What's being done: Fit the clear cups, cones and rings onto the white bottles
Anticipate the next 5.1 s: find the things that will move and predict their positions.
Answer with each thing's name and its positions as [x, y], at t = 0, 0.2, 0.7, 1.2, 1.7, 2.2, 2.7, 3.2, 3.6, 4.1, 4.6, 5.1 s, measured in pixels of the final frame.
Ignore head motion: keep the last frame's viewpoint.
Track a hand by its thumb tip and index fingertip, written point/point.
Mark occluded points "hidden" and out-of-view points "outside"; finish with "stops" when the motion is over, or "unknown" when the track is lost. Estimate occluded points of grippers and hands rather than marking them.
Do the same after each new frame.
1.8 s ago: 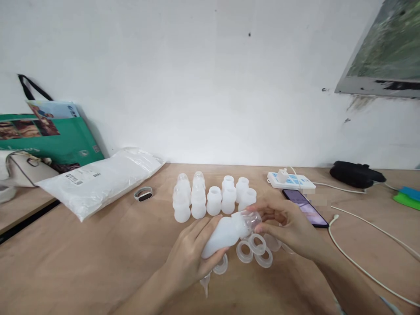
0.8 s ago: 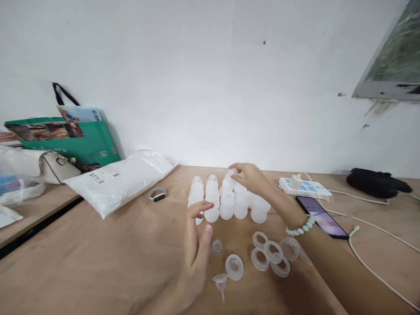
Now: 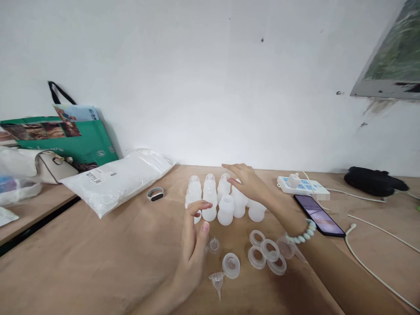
white bottle: [226, 211] [226, 211] [226, 211] [226, 211] [226, 211] [226, 211] [226, 211] [226, 211] [226, 211] [230, 218] [238, 230] [232, 226]
clear ring with cone: [231, 265] [231, 265] [234, 252] [236, 248] [235, 249] [235, 249] [229, 245] [230, 243] [238, 195] [229, 207] [247, 212] [237, 201]
left hand: [202, 221]/[209, 208] [203, 216]/[209, 209] [218, 219]/[223, 224] [224, 260]/[236, 262] [230, 265]/[250, 261] [227, 266]/[250, 263] [212, 260]/[239, 266] [210, 234]/[222, 240] [211, 217]/[220, 223] [215, 221]/[224, 224] [235, 246]/[234, 225] [237, 238]/[233, 218]
right hand: [229, 178]/[222, 168] [237, 194]/[231, 195] [232, 266]/[229, 250] [237, 245]/[235, 247] [241, 243]/[235, 247] [241, 242]/[236, 248] [244, 260]/[229, 239] [230, 249]/[226, 238] [235, 200]/[231, 185] [229, 214]/[228, 201] [245, 228]/[246, 211] [261, 205]/[258, 205]

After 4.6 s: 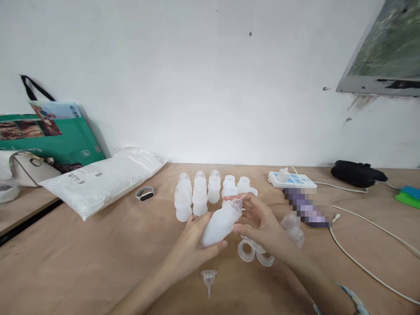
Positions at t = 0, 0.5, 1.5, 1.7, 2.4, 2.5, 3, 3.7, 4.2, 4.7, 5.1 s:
white bottle: [219, 226] [213, 222] [223, 241] [222, 235] [220, 247] [220, 249] [219, 247] [224, 238] [223, 232] stops
clear ring with cone: [234, 207] [225, 197] [241, 215] [239, 215] [240, 214] [240, 216] [238, 215] [240, 225] stops
left hand: [223, 242]/[223, 221] [225, 234]/[222, 215] [232, 261]/[232, 246] [220, 249]/[224, 231] [223, 248]/[237, 254] [223, 250]/[237, 255] [224, 247]/[234, 252] [211, 249]/[222, 228] [205, 233]/[220, 220] [205, 234]/[218, 218] [205, 237]/[219, 222]
right hand: [232, 223]/[234, 207] [248, 200]/[246, 201] [239, 228]/[234, 202] [230, 221]/[227, 213] [244, 226]/[231, 196] [243, 227]/[231, 201] [246, 225]/[230, 202] [230, 218]/[242, 230] [233, 215]/[245, 232] [286, 204]/[290, 207] [291, 209]/[297, 218]

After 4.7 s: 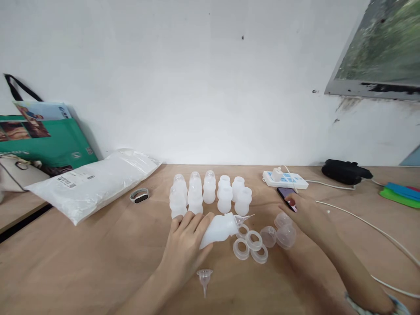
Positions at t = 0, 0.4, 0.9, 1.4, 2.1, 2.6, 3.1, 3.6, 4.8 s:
white bottle: [217, 229] [218, 231] [219, 239] [214, 242] [210, 208] [210, 202] stops
clear ring with cone: [236, 223] [237, 226] [238, 231] [237, 232] hidden hidden hidden hidden hidden
clear domed cup: hidden [292, 210] [246, 229] [244, 230] [214, 190] [211, 187] stops
white bottle: [224, 182] [224, 182] [224, 182] [224, 182] [224, 182] [224, 182] [224, 181] [224, 216] [218, 229]
clear cone: [204, 278] [204, 278] [204, 278] [204, 278] [204, 278] [204, 278] [204, 278] [204, 278] [210, 224]
clear ring: [254, 240] [254, 240] [254, 240] [254, 240] [254, 240] [254, 240] [254, 240] [254, 240] [230, 239]
left hand: [200, 234]/[212, 218] [200, 238]/[214, 222] [205, 246]/[218, 225] [207, 250]/[219, 228] [205, 226]/[209, 208] [200, 230]/[208, 214] [198, 229]/[208, 218] [196, 277]/[203, 284] [215, 228]/[210, 227]
right hand: [279, 202]/[283, 205] [283, 207]/[289, 215] [248, 229]/[241, 216] [242, 229]/[234, 218] [210, 192]/[210, 189] [232, 174]/[225, 177] [232, 174]/[228, 178] [234, 206]/[235, 213] [231, 243]/[230, 227]

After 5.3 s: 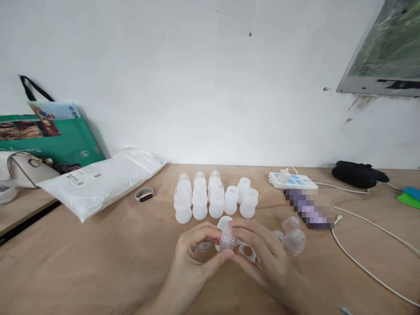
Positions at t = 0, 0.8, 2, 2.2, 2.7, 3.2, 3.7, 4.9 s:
white bottle: [224, 230] [224, 230] [224, 230] [224, 230] [224, 239] [225, 241] [225, 241] [226, 251]
clear cone: [226, 239] [234, 254] [244, 261] [257, 225] [228, 221] [228, 223] [228, 223] [231, 234]
clear ring: [228, 239] [229, 253] [230, 262] [247, 223] [227, 225] [227, 227] [227, 227] [230, 238]
left hand: [233, 250]/[231, 249] [247, 277]/[240, 240] [247, 300]/[229, 232] [229, 255]/[217, 219] [224, 246]/[220, 212] [223, 242]/[221, 217] [221, 244]/[221, 219] [231, 256]/[226, 229]
right hand: [234, 248]/[230, 235] [231, 247]/[243, 265] [231, 287]/[229, 248] [242, 236]/[245, 213] [231, 232]/[223, 216] [226, 235]/[226, 217] [238, 217]/[237, 206] [223, 252]/[219, 233]

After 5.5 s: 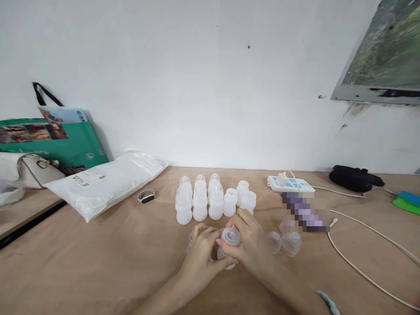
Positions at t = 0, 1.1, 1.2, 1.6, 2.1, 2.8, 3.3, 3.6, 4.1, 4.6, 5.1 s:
white bottle: [227, 252] [222, 242] [222, 242] [222, 243] [222, 243] [225, 226] [231, 176] [229, 185] [230, 191] stops
clear cone: [231, 234] [224, 227] [225, 226] [225, 224] [225, 225] hidden hidden hidden hidden hidden hidden
clear ring: [230, 237] [224, 231] [224, 230] [224, 231] [224, 231] hidden hidden hidden hidden hidden hidden
clear domed cup: [273, 242] [244, 207] [229, 209] [225, 223] [226, 225] [246, 201] [242, 164] [232, 177] stops
white bottle: [230, 202] [230, 202] [230, 202] [230, 202] [230, 202] [230, 202] [230, 202] [230, 202] [230, 202] [233, 215] [225, 223]
left hand: [236, 257]/[230, 252] [230, 250]/[226, 233] [231, 250]/[226, 233] [230, 250]/[224, 242] [230, 249]/[225, 241] [225, 252]/[221, 220] [208, 237]/[216, 221] [207, 236]/[215, 222] [205, 226]/[210, 224] [206, 228]/[211, 228] [202, 257]/[206, 240]
right hand: [223, 239]/[228, 235] [248, 209]/[240, 200] [237, 214]/[225, 203] [228, 230]/[218, 217] [226, 233]/[216, 220] [248, 204]/[240, 191] [240, 166]/[237, 159] [231, 183]/[225, 175] [240, 183]/[234, 180] [236, 206]/[234, 211] [242, 213]/[241, 213]

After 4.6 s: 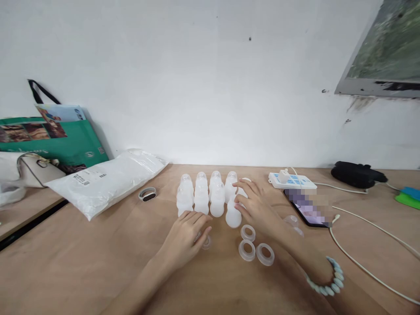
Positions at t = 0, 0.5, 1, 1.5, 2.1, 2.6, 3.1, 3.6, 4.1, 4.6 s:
white bottle: [234, 213] [226, 220] stops
clear cone: [206, 242] [205, 240] [217, 248] [222, 252] [228, 256] stops
clear ring: [248, 233] [248, 233] [248, 233] [230, 248] [229, 258] stops
left hand: [207, 226]/[212, 225] [204, 254]/[208, 237] [217, 254]/[215, 252] [200, 226]/[210, 228] [212, 269]/[232, 269] [218, 283]/[240, 271] [228, 298]/[244, 272] [224, 298]/[240, 266] [223, 302]/[241, 270] [226, 304]/[241, 271]
right hand: [237, 204]/[236, 208] [244, 210]/[242, 210] [246, 231]/[248, 233] [234, 257]/[225, 246] [231, 251]/[231, 257] [230, 252]/[231, 259] [231, 252]/[231, 260] [232, 252]/[231, 259] [233, 250]/[233, 259] [238, 254]/[230, 258]

